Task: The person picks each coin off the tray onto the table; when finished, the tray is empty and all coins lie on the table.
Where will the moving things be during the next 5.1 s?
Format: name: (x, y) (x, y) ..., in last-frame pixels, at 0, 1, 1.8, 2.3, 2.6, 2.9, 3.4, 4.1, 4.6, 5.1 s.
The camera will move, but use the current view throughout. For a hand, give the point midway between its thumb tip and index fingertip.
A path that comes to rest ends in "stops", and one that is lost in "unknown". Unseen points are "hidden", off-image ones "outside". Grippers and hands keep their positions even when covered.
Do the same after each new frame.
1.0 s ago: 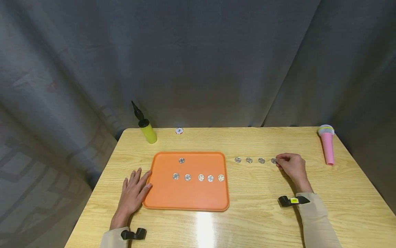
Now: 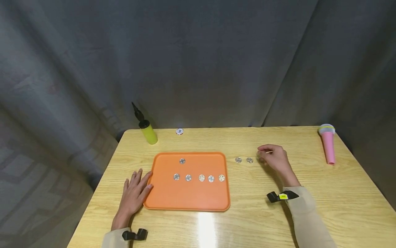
right hand: (262, 151) (226, 154) (204, 159) (196, 160) (191, 161) (186, 161) (180, 162) (180, 163) (180, 164) (185, 162)

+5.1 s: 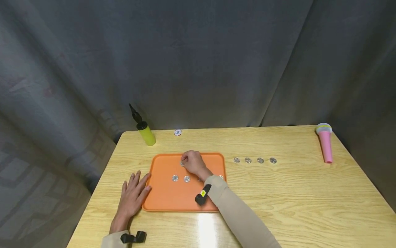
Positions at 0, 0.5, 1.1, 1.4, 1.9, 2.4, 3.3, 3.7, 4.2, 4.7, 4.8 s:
silver coin: (183, 163) (187, 162) (199, 159) (206, 159) (218, 157) (231, 157) (251, 155) (260, 155) (274, 156) (283, 158) (283, 158)
right hand: (183, 163) (188, 160) (201, 158) (208, 157) (222, 156) (236, 155) (257, 154) (267, 153) (281, 154) (290, 156) (291, 157)

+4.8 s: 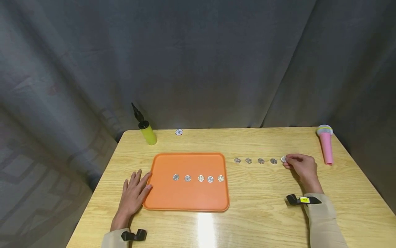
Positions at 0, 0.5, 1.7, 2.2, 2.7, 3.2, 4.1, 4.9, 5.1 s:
right hand: (291, 157) (293, 158) (292, 155) (273, 154) (249, 162) (227, 172) (220, 180) stops

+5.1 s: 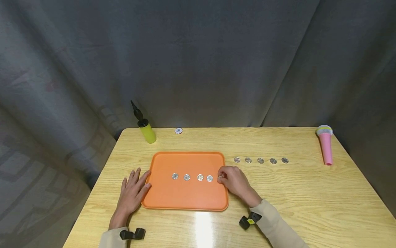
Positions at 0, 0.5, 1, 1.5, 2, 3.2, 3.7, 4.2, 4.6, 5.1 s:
silver coin: (220, 177) (221, 177) (224, 175) (232, 175) (239, 173) stops
right hand: (220, 181) (223, 177) (227, 176) (236, 174) (243, 172) (245, 170) (245, 167) (232, 169) (221, 173) (213, 177)

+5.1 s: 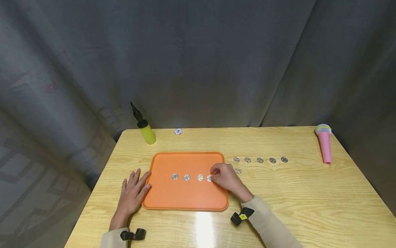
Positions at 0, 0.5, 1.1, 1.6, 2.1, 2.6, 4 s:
silver coin: (209, 178) (210, 178) (209, 178) (209, 177) (209, 179) (210, 176) (234, 168)
right hand: (213, 177) (209, 179) (209, 180) (210, 181) (210, 179) (212, 176) (239, 167)

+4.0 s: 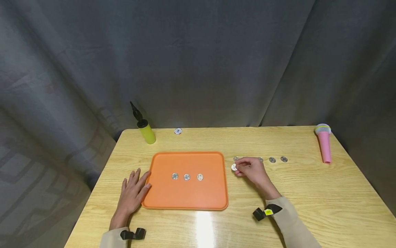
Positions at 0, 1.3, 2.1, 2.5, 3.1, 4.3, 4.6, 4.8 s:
silver coin: (234, 167) (250, 169) stops
right hand: (239, 166) (256, 169) (254, 170) (254, 170) (254, 165) (222, 167) (215, 169) (210, 170)

